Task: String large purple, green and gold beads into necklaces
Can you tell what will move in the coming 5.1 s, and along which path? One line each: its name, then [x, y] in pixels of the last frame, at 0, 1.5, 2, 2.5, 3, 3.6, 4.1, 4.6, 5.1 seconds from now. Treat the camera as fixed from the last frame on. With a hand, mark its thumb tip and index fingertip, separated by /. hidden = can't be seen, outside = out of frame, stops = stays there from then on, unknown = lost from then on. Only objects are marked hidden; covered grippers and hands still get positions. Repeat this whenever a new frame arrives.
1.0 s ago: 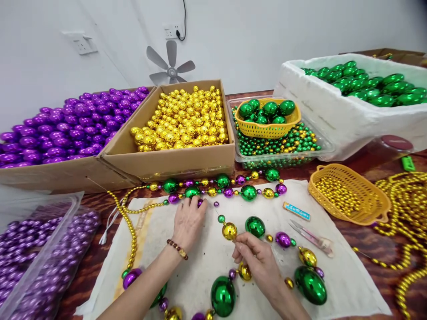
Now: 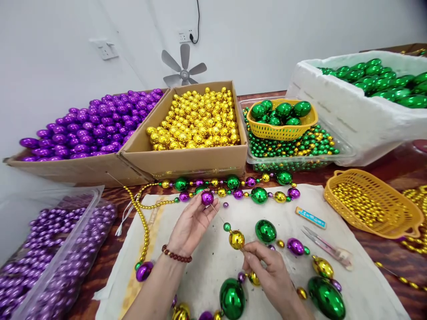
purple, green and gold bead necklace in progress: [232, 298] hidden hidden [291, 244] [231, 284] [231, 291] stops
long beading needle: [223, 221] hidden hidden [238, 214] [217, 206] [216, 211] [221, 223] [229, 207] [254, 188]
medium gold bead: [236, 239] hidden hidden [249, 234] [240, 239] [238, 240] [230, 238] [232, 240] [235, 242]
small green bead: [227, 227] hidden hidden [239, 221] [229, 225] [227, 226] [222, 225] hidden hidden
medium purple bead: [207, 197] hidden hidden [233, 208] [221, 214] [219, 216] [215, 216] hidden hidden
small gold bead: hidden hidden hidden [240, 170] [208, 194] [205, 198] [210, 207] [229, 211] hidden
left hand: [202, 196]/[205, 193] [280, 149]/[280, 150] [306, 148]/[303, 148] [237, 169]/[243, 167] [207, 193]/[208, 188] [203, 196]/[206, 189] [208, 204]/[212, 199] [234, 212]/[227, 195] [241, 214]/[244, 209]

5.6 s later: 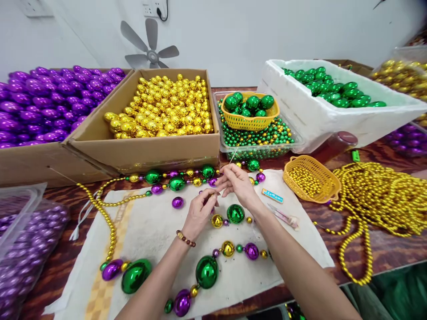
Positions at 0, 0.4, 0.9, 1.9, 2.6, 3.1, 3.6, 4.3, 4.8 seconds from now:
purple, green and gold bead necklace in progress: [207, 271] [207, 271] [207, 270] [204, 267] [216, 273] stops
long beading needle: [232, 160] [215, 156] [252, 101] [228, 159] [212, 171] [204, 178] [170, 191] [165, 231] [167, 232]
medium purple bead: hidden [218, 210] [215, 212] [200, 229] stops
large green bead: hidden hidden hidden hidden [238, 93] [231, 94] [153, 209] [133, 206] [130, 208]
left hand: [217, 197]/[221, 197] [220, 198]/[224, 198] [216, 202]/[220, 197] [192, 217]/[192, 215] [234, 104]/[239, 99] [229, 93]/[232, 81] [142, 207]/[150, 198] [120, 206]/[129, 200] [117, 210]/[126, 198]
right hand: [223, 172]/[220, 175] [220, 178]/[219, 180] [256, 118]/[246, 129] [233, 172]/[226, 170] unknown

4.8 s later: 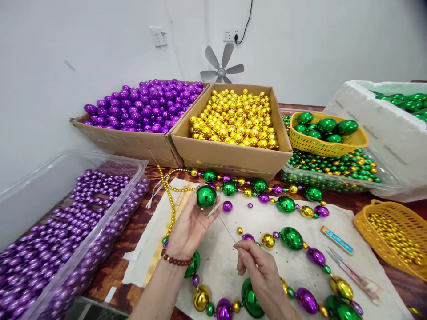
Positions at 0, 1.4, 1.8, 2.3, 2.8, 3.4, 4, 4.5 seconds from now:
long beading needle: [227, 229] [242, 222] [243, 207] [229, 198] [209, 219] [207, 217] [206, 208] [244, 195]
large green bead: [206, 196] [242, 222] [254, 229] [239, 218] [221, 236] [220, 235] [219, 226] [236, 222]
small purple bead: [250, 205] [250, 205] [236, 204] [216, 202] [193, 199] [193, 202] [209, 212] hidden
left hand: [199, 195]/[203, 186] [228, 214]/[232, 201] [256, 211]/[262, 208] [246, 209]/[248, 204] [192, 199]/[195, 193] [192, 200]/[196, 198] [206, 208]/[212, 204] [242, 200]/[245, 203]
right hand: [242, 248]/[234, 251] [251, 233]/[248, 240] [262, 241]/[258, 247] [249, 232]/[245, 239] [233, 249]/[232, 258] [234, 249]/[232, 259] [229, 238]/[229, 242] [250, 200]/[246, 198]

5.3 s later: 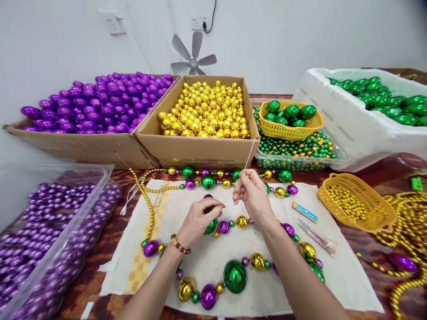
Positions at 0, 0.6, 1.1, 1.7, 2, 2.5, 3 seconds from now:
purple, green and gold bead necklace in progress: [234, 276] [238, 276] [273, 258] stops
long beading needle: [249, 157] [246, 153] [229, 175] [234, 181] [227, 190] [219, 207] [219, 209]
medium gold bead: hidden hidden hidden [213, 114] [206, 179] [197, 179] [197, 180]
left hand: [222, 207]/[225, 210] [211, 210]/[214, 206] [215, 123]/[212, 126] [219, 116]/[215, 109] [206, 178]/[207, 168] [193, 178]/[195, 173] [193, 179]/[196, 172]
right hand: [244, 173]/[243, 177] [243, 173]/[242, 173] [232, 197]/[228, 197] [240, 203]/[234, 203] [238, 209]/[234, 212] [231, 221]/[228, 227] [230, 221]/[227, 228]

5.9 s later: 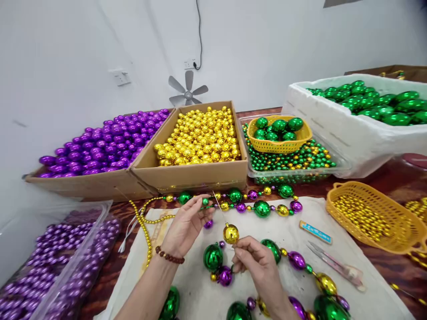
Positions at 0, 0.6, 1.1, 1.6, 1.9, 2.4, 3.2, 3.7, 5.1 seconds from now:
purple, green and gold bead necklace in progress: [238, 311] [238, 311] [238, 311] [238, 311] outside outside outside outside [193, 260]
long beading needle: [220, 209] [208, 224] [208, 224] [199, 196] [212, 185] [241, 183] [226, 183] [273, 176] [165, 219]
medium gold bead: [231, 234] [223, 245] [223, 244] [216, 221] [212, 215] [212, 221] [183, 251] [167, 263] [167, 263]
small green bead: [205, 202] [194, 208] [195, 208] [209, 211] [214, 204] hidden hidden [169, 246] [157, 270]
left hand: [204, 199]/[209, 195] [191, 207]/[196, 204] [192, 207]/[196, 202] [207, 206]/[214, 203] [215, 196]/[221, 198] [225, 207]/[226, 215] [188, 240]/[194, 241] [172, 231]/[177, 230] [138, 203]/[127, 198]
right hand: [236, 248]/[234, 254] [232, 256]/[230, 262] [232, 255]/[231, 261] [223, 227]/[223, 213] [220, 220]/[221, 203] [235, 188]/[232, 189] [223, 200]/[222, 206] [265, 195]/[261, 199] [169, 224]/[169, 229]

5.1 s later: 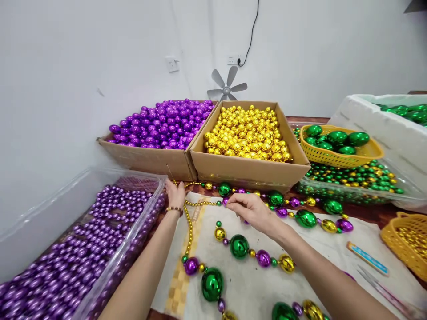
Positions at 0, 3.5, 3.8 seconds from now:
purple, green and gold bead necklace in progress: [239, 246] outside outside
thread snips: [386, 294] [361, 246] [237, 223]
left hand: [184, 181]/[174, 175] [206, 234]/[205, 237] [204, 234]/[203, 236]
right hand: [231, 206]/[229, 211] [363, 264]/[351, 247] [244, 227]/[242, 225]

